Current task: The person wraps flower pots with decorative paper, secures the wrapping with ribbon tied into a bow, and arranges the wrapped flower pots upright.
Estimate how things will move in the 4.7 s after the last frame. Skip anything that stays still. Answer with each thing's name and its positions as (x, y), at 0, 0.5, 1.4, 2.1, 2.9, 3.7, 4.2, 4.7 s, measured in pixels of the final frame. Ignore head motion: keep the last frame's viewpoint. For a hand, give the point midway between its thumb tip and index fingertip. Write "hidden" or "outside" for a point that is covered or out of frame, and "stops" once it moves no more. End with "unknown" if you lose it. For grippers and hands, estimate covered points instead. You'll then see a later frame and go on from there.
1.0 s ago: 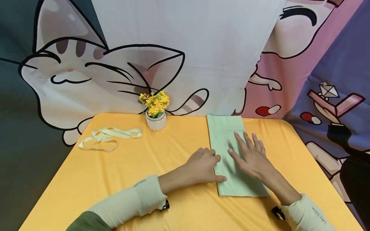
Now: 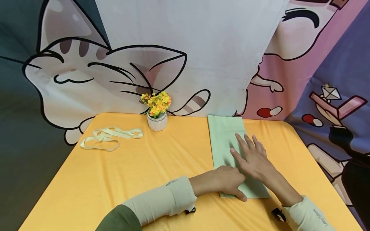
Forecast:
green and cream wrapping paper: (231, 154) (231, 153) (235, 154) (234, 154) (217, 155) (211, 156) stops
left hand: (243, 195) (243, 189) (225, 180) (221, 181) (195, 189) unknown
right hand: (234, 142) (239, 142) (252, 163) (242, 172) (242, 171) (242, 171) (240, 170) (238, 171)

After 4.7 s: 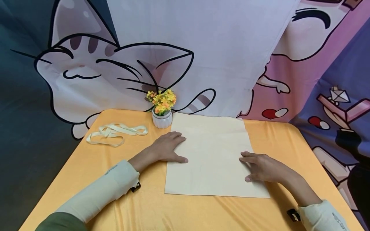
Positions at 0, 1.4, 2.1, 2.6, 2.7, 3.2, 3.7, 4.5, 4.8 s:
white pot with yellow flowers: (162, 112) (162, 112) (161, 112) (167, 111) (171, 113) (195, 120) (216, 127) (236, 136) (239, 140)
left hand: (185, 150) (159, 120) (160, 117) (164, 116) (168, 117) (189, 127) (208, 134) (227, 137) (231, 138)
right hand: (241, 171) (244, 188) stops

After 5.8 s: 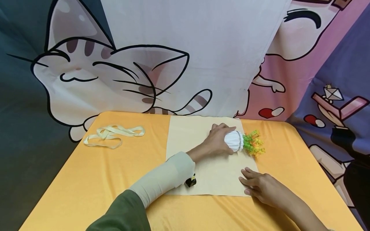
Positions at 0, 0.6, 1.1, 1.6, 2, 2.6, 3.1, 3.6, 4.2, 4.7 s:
white pot with yellow flowers: (241, 141) (240, 141) (236, 142) (236, 142) (236, 142) (236, 142) (236, 142) (227, 142) stops
left hand: (234, 140) (234, 140) (219, 142) (184, 143) (181, 147) (181, 148) (181, 148) (181, 148) (175, 137) (170, 138)
right hand: (241, 187) (241, 187) (241, 187) (241, 188) (241, 189) (242, 189) (231, 148) (227, 141) stops

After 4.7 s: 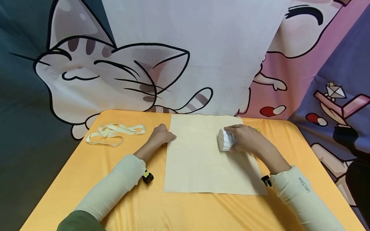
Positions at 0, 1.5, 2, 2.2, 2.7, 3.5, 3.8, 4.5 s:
green and cream wrapping paper: (210, 153) (217, 156) (229, 146) (231, 143) (239, 143) (241, 144) (243, 145) (244, 146)
left hand: (170, 137) (209, 134) (221, 134) stops

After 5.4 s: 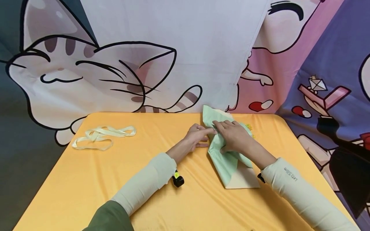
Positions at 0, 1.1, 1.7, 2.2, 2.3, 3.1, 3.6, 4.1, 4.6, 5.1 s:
green and cream wrapping paper: (228, 153) (228, 148) (234, 140) (225, 130) (223, 130) (220, 129) (210, 128) (187, 130) (184, 131) (183, 132)
white pot with yellow flowers: (249, 127) (248, 126) (247, 125) (223, 112) (219, 111) (211, 111) (201, 110) (179, 112) (175, 113) (176, 113)
left hand: (211, 131) (219, 127) (219, 128) (216, 133) (216, 136) (213, 134) (202, 134) (181, 136) (178, 141) (178, 139)
right hand: (217, 138) (218, 143) (216, 147) (224, 142) (225, 138) (226, 133) (214, 132) (193, 134) (190, 135) (186, 128)

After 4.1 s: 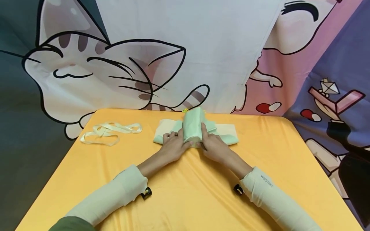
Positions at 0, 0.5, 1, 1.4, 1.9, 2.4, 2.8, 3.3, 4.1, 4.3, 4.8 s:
green and cream wrapping paper: (194, 129) (190, 130) (189, 131) (190, 132) (190, 133) (190, 136) (190, 136) (190, 137) (191, 136) (190, 136) (192, 132)
left hand: (187, 135) (184, 139) (184, 138) (183, 138) (183, 139) (155, 132) (162, 137) (169, 126) (166, 118) (169, 117) (171, 116)
right hand: (199, 133) (196, 135) (193, 127) (186, 132) (185, 133) (187, 133) (188, 133) (187, 133) (187, 132) (188, 132) (194, 131)

